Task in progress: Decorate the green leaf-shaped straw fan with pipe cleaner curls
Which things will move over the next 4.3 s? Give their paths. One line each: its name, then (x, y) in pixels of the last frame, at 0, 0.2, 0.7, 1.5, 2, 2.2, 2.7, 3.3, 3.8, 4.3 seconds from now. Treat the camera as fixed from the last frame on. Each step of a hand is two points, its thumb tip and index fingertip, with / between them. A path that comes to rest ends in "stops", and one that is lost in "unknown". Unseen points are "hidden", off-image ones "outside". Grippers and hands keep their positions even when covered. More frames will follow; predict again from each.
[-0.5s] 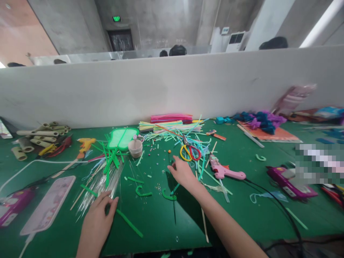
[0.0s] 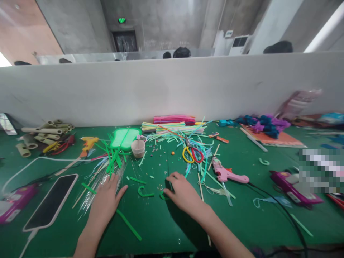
thin dark green wire: (166, 191) (164, 192) (167, 188) (169, 189) (178, 194) (181, 191) (185, 182) (183, 183) (184, 182) (185, 181)
left hand: (122, 186)/(117, 177) (126, 177)/(124, 171) (132, 159)/(131, 154) (123, 170)/(127, 169) (169, 234)/(169, 227) (170, 226)/(175, 215) (182, 190)/(181, 203) (181, 193)/(178, 187) (181, 188)/(180, 187) (185, 189)/(185, 188)
right hand: (166, 189)/(165, 182) (164, 193)/(162, 185) (169, 196)/(166, 188) (172, 187)/(168, 183) (180, 170)/(172, 172) (188, 164)/(182, 166) (195, 165)/(187, 165) (193, 170)/(191, 173) (192, 179)/(190, 181) (191, 178)/(191, 180)

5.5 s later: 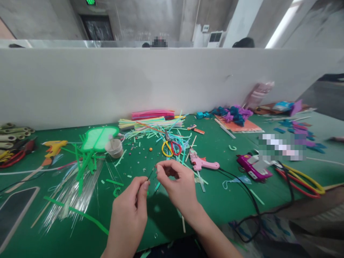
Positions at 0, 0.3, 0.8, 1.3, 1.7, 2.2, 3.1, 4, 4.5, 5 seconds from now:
thin dark green wire: (150, 176) (150, 177) (153, 183) (153, 184) (154, 184) (153, 184) (150, 180) (149, 179) (152, 179) (153, 180)
left hand: (149, 184)/(152, 183) (147, 186)/(150, 185) (149, 190)/(151, 197) (149, 190)/(152, 192) (150, 191)/(151, 200) (150, 190)/(152, 200) (147, 189)/(148, 191) (147, 186)/(149, 187) (151, 187)/(152, 188) (152, 187)/(153, 190)
right hand: (158, 168)/(155, 170) (157, 177)/(152, 165) (164, 172)/(159, 173) (161, 180)/(156, 176) (161, 181)/(157, 180) (162, 179)/(157, 180) (160, 179)/(156, 177) (152, 176)/(151, 175) (154, 177)/(155, 177) (156, 176)/(156, 176)

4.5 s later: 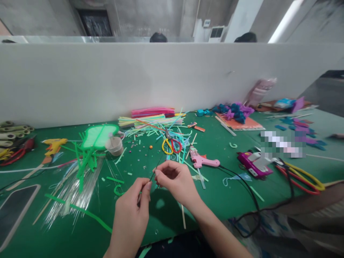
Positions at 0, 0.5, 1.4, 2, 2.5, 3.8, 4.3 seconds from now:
left hand: (151, 184)/(152, 185) (152, 184)/(153, 187) (152, 183)/(154, 192) (151, 183)/(152, 189) (155, 184)/(156, 192) (151, 181)/(153, 190) (156, 183)/(156, 191)
right hand: (154, 174)/(155, 174) (156, 173)/(157, 173) (157, 174)/(159, 176) (155, 175)/(154, 172) (159, 172)/(157, 176) (159, 173)/(158, 166) (161, 172)/(159, 175)

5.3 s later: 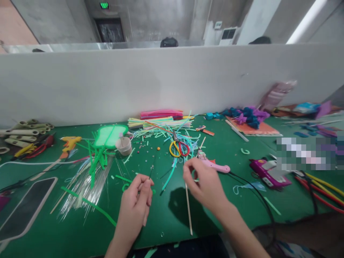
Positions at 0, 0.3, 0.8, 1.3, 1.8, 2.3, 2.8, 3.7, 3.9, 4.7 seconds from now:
thin dark green wire: (150, 174) (154, 175) (166, 181) (158, 181) (158, 183) (163, 179) (159, 186) hidden hidden hidden
left hand: (150, 180)/(152, 187) (154, 180)/(157, 187) (154, 181)/(154, 184) (156, 181)/(156, 181) (156, 179)/(155, 182) (156, 184)/(161, 175) (151, 190)/(158, 184) (161, 227)/(160, 235) (154, 229)/(151, 239) (160, 224)/(156, 234)
right hand: (188, 166)/(187, 172) (167, 175)/(165, 183) (163, 176)/(160, 181) (160, 184)/(153, 189) (161, 184)/(154, 190) (164, 184)/(161, 193) (160, 190)/(156, 199) (171, 233)/(171, 253) (174, 239)/outside (174, 231)/(182, 257)

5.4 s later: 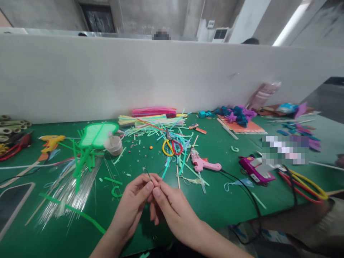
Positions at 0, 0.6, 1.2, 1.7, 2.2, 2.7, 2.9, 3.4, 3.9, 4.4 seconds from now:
thin dark green wire: (150, 179) (131, 180) (128, 183) (128, 180) (137, 183) (141, 183) (140, 178) (141, 176) stops
red and yellow scissors: (171, 144) (169, 141) (175, 141) (172, 151) (160, 174) (165, 177) (167, 176) (167, 179) (163, 184) (163, 185)
left hand: (154, 180)/(155, 185) (138, 169)/(139, 164) (134, 172)/(135, 167) (132, 172)/(134, 165) (142, 179)/(142, 175) (145, 183)/(146, 179) (142, 180)/(143, 173) (142, 178)/(142, 170) (140, 176)/(141, 176) (138, 176)/(137, 182)
right hand: (153, 189)/(146, 198) (166, 145)/(170, 140) (171, 143)/(174, 138) (166, 165)/(171, 149) (168, 180)/(162, 169) (179, 181)/(167, 173) (179, 181)/(170, 171) (151, 230)/(167, 175) (150, 226)/(166, 177) (152, 212)/(168, 176)

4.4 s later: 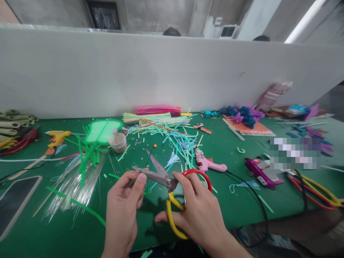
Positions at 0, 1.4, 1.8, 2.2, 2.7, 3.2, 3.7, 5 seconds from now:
red and yellow scissors: (170, 183) (201, 151) (176, 181) (174, 180) (184, 177) (175, 182) (179, 184) (166, 164)
left hand: (145, 174)/(144, 180) (144, 168)/(146, 165) (148, 168)/(148, 161) (151, 170)/(152, 167) (150, 170)/(148, 166) (155, 173)/(153, 175) (155, 171)/(152, 169) (149, 170)/(148, 169)
right hand: (158, 210)/(174, 175) (182, 167)/(200, 152) (160, 207)/(176, 171) (160, 200)/(175, 169) (173, 198)/(188, 166) (162, 202)/(177, 169) (164, 213)/(179, 171) (169, 171)/(171, 156)

